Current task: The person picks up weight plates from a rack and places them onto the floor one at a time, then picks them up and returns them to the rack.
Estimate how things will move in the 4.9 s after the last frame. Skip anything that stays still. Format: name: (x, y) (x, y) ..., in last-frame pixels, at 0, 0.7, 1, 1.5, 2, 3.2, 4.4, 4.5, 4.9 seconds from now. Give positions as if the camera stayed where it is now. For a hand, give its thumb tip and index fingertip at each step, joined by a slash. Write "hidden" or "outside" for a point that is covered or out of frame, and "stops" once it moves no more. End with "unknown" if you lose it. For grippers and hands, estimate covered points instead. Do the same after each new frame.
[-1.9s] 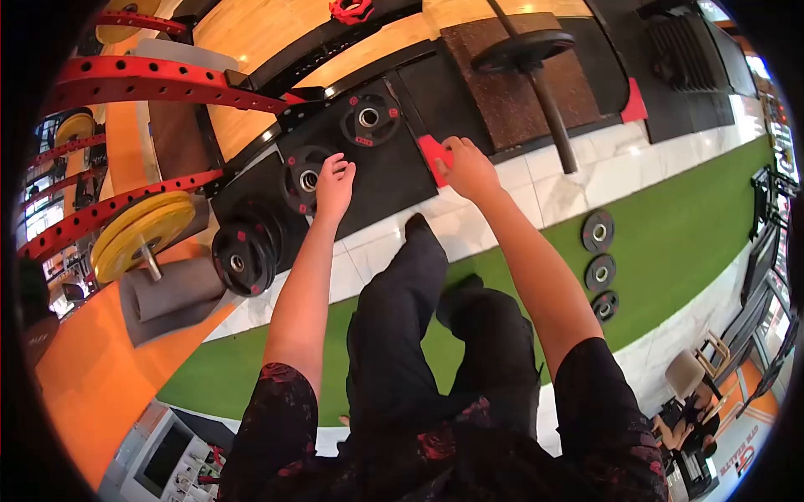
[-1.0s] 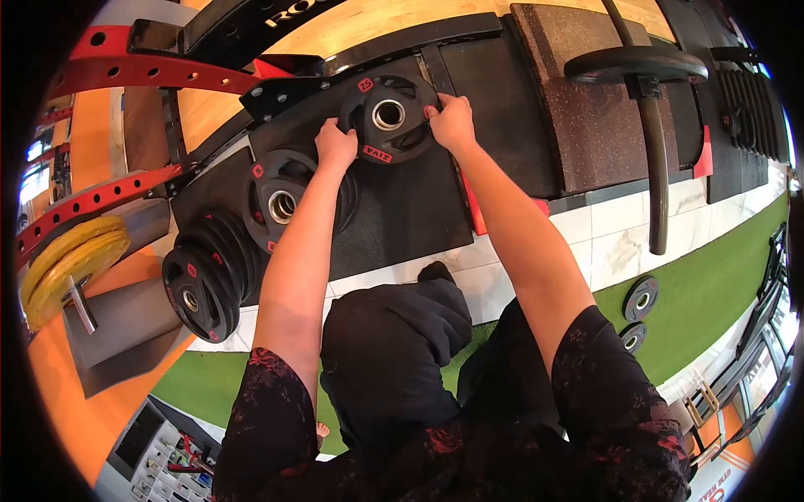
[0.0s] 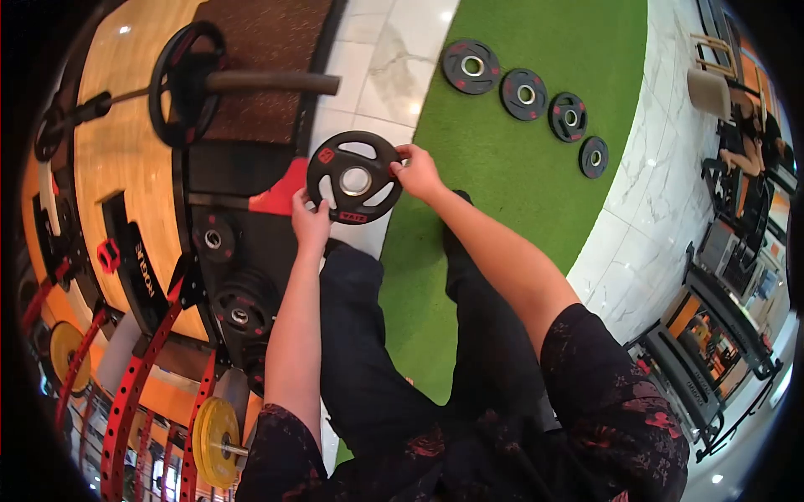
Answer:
small black weight plate with open grips: (356, 179) (452, 137) stops
small solid black weight plate: (215, 238) (215, 238) (215, 238) (215, 238) (215, 238) (214, 236) (352, 187) (409, 174) (504, 159)
left hand: (323, 202)/(307, 189) (427, 150)/(418, 143) (423, 146)/(414, 139) (426, 150)/(410, 132) (322, 272)/(300, 262) (207, 249)/(198, 249) (320, 208)/(313, 199) (373, 191)/(364, 181) (487, 167)/(479, 160)
right hand: (392, 165)/(397, 153) (475, 133)/(476, 125) (473, 133)/(479, 124) (478, 146)/(484, 121) (396, 240)/(388, 205) (221, 233)/(222, 215) (391, 186)/(391, 162) (447, 175)/(450, 152) (524, 163)/(526, 149)

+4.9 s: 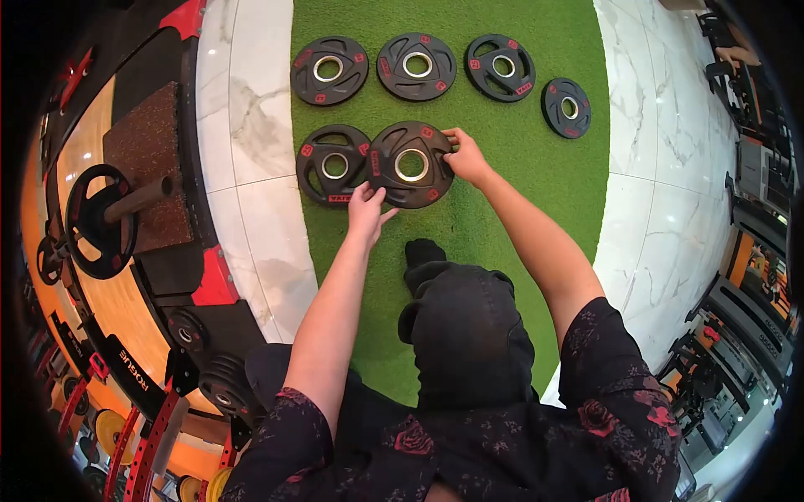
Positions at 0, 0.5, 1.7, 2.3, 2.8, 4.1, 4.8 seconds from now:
small solid black weight plate: (411, 164) (423, 157) stops
small solid black weight plate: (186, 333) (186, 333) (186, 333) (186, 334) (188, 332) (403, 207) (502, 162)
left hand: (383, 187)/(376, 180) (403, 186)/(397, 172) (165, 325)/(155, 322) (182, 348)/(176, 349) (183, 343)/(183, 342) (359, 229)/(346, 219) (484, 179)/(467, 170)
right hand: (443, 156)/(442, 136) (444, 145)/(448, 128) (183, 294)/(180, 273) (187, 332)/(183, 312) (184, 333)/(181, 315) (446, 178)/(439, 157) (522, 143)/(519, 132)

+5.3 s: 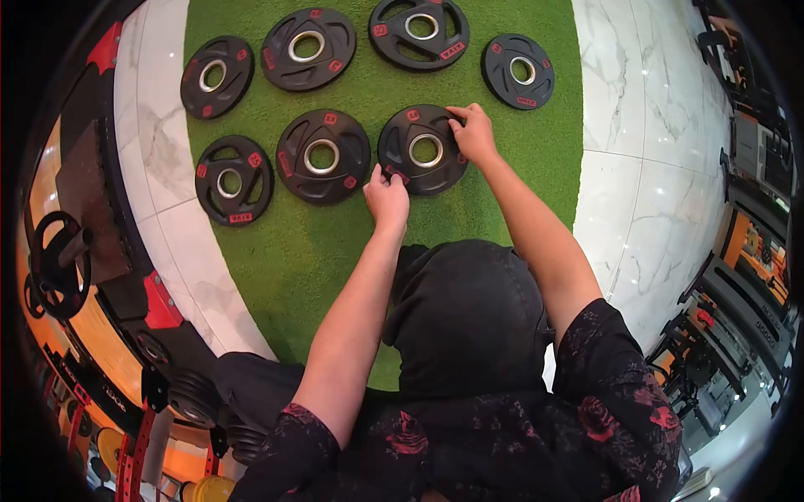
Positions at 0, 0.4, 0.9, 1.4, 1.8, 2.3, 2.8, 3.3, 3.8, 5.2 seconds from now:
small black weight plate with open grips: (153, 349) (153, 349) (153, 349) (153, 349) (153, 350) (156, 348) (152, 356) (133, 379) (195, 489) (532, 174)
left hand: (396, 175)/(380, 166) (249, 218)/(229, 201) (136, 413)/(129, 405) (144, 396)/(141, 393) (146, 364)/(146, 363) (152, 360)/(156, 357) (148, 371)/(152, 366) (128, 395)/(130, 385) (167, 492)/(163, 474) (508, 183)/(495, 173)
right hand: (451, 121)/(450, 109) (359, 119)/(351, 93) (119, 373)/(113, 357) (139, 375)/(135, 364) (152, 353)/(150, 334) (156, 355)/(151, 333) (152, 352)/(146, 342) (134, 377)/(127, 365) outside (560, 171)/(565, 155)

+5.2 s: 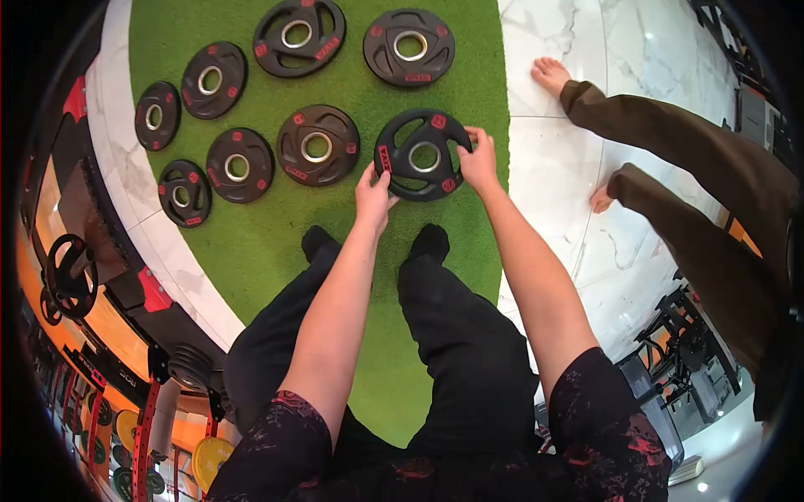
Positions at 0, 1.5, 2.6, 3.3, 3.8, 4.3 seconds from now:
small black weight plate with open grips: (423, 156) (414, 142) stops
left hand: (387, 171)/(381, 160) (255, 468)/(228, 441) (216, 490)/(211, 482) (195, 415)/(193, 411) (193, 389)/(190, 387) (193, 384)/(191, 384)
right hand: (459, 148)/(466, 130) (390, 450)/(385, 412) (205, 490)/(200, 479) (183, 405)/(180, 396) (186, 377)/(176, 367) (188, 377)/(177, 371)

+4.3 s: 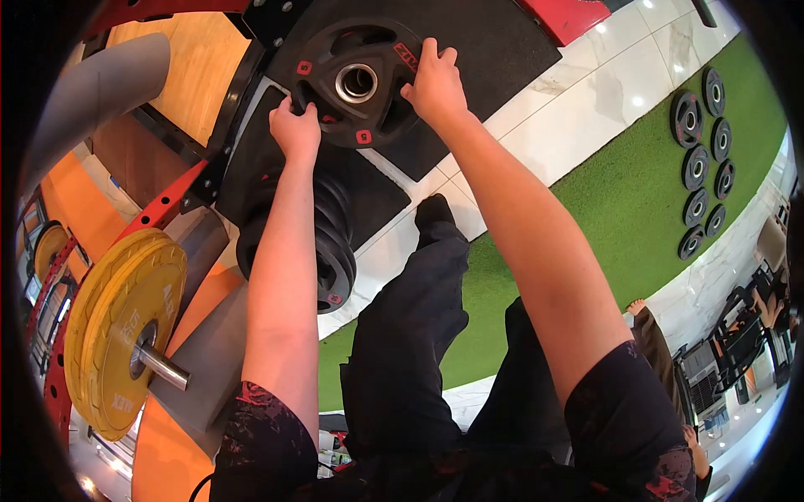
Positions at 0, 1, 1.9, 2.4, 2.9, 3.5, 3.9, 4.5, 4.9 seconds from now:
larger black ZIVA weight plate: (357, 83) (596, 210) (662, 187) (644, 163) stops
left hand: (312, 102)/(295, 96) (538, 199)/(520, 170) (650, 170)/(649, 156) (633, 146)/(631, 135) (666, 161)/(664, 140) (726, 272)/(741, 242) (397, 167)/(348, 145) (323, 81)/(297, 84) (310, 92)/(293, 90)
right hand: (407, 89)/(428, 56) (636, 250)/(666, 225) (671, 215)/(685, 209) (653, 186)/(666, 183) (678, 204)/(691, 200) (732, 299)/(755, 276) (580, 222)/(618, 168) (416, 69)/(437, 54) (426, 70)/(436, 60)

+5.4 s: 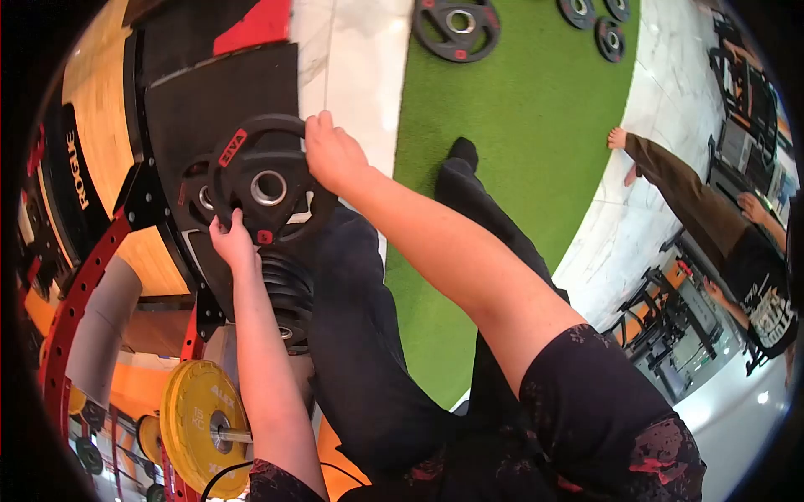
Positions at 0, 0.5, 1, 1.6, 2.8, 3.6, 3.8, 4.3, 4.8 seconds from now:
larger black ZIVA weight plate: (269, 186) (516, 88) (550, 67) (535, 51) stops
larger black ZIVA weight plate: (201, 196) (201, 196) (201, 196) (201, 196) (201, 196) (201, 196) (211, 197) (214, 198) (256, 196)
left hand: (236, 208)/(219, 211) (465, 89)/(443, 86) (522, 64)/(506, 62) (510, 51)/(497, 49) (465, 64)/(435, 55) (198, 233)/(187, 239) (199, 221)/(188, 227) (207, 223)/(194, 225) (236, 226)/(217, 222)
right hand: (316, 145)/(316, 133) (564, 82)/(572, 77) (578, 63)/(582, 60) (560, 45)/(564, 44) (614, 50)/(616, 33) (251, 169)/(251, 149) (224, 173)/(227, 148) (213, 169)/(218, 144) (268, 162)/(281, 139)

